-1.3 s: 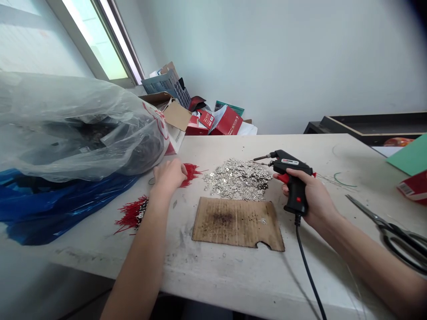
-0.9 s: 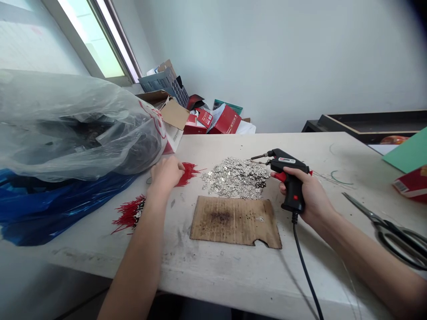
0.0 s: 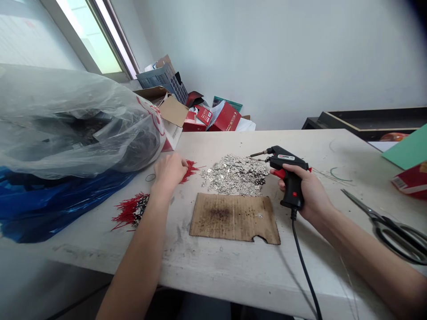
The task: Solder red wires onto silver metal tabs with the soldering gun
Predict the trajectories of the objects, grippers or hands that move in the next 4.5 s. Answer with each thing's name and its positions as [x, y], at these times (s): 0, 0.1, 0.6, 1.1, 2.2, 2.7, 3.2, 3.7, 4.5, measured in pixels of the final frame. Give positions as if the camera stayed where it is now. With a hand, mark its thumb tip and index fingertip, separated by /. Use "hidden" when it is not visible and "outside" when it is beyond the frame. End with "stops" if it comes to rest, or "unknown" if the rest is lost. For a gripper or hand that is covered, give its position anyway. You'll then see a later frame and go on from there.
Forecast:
black soldering gun with red trigger: [291, 170] [291, 170] [292, 170] [302, 163] [337, 242] [335, 243] [332, 244] stops
left hand: [184, 168]/[187, 168] [184, 167]/[187, 167] [206, 168]/[206, 169] [251, 213]/[255, 220] [243, 209]/[248, 217] [236, 204]/[244, 211] [238, 209]/[245, 215] stops
right hand: [282, 165]/[277, 166] [282, 165]/[277, 166] [281, 165]/[279, 165] [291, 159]/[289, 159] [320, 242]/[316, 254] [315, 241]/[314, 259] [315, 246]/[324, 271] [312, 245]/[320, 267] [312, 244]/[318, 267]

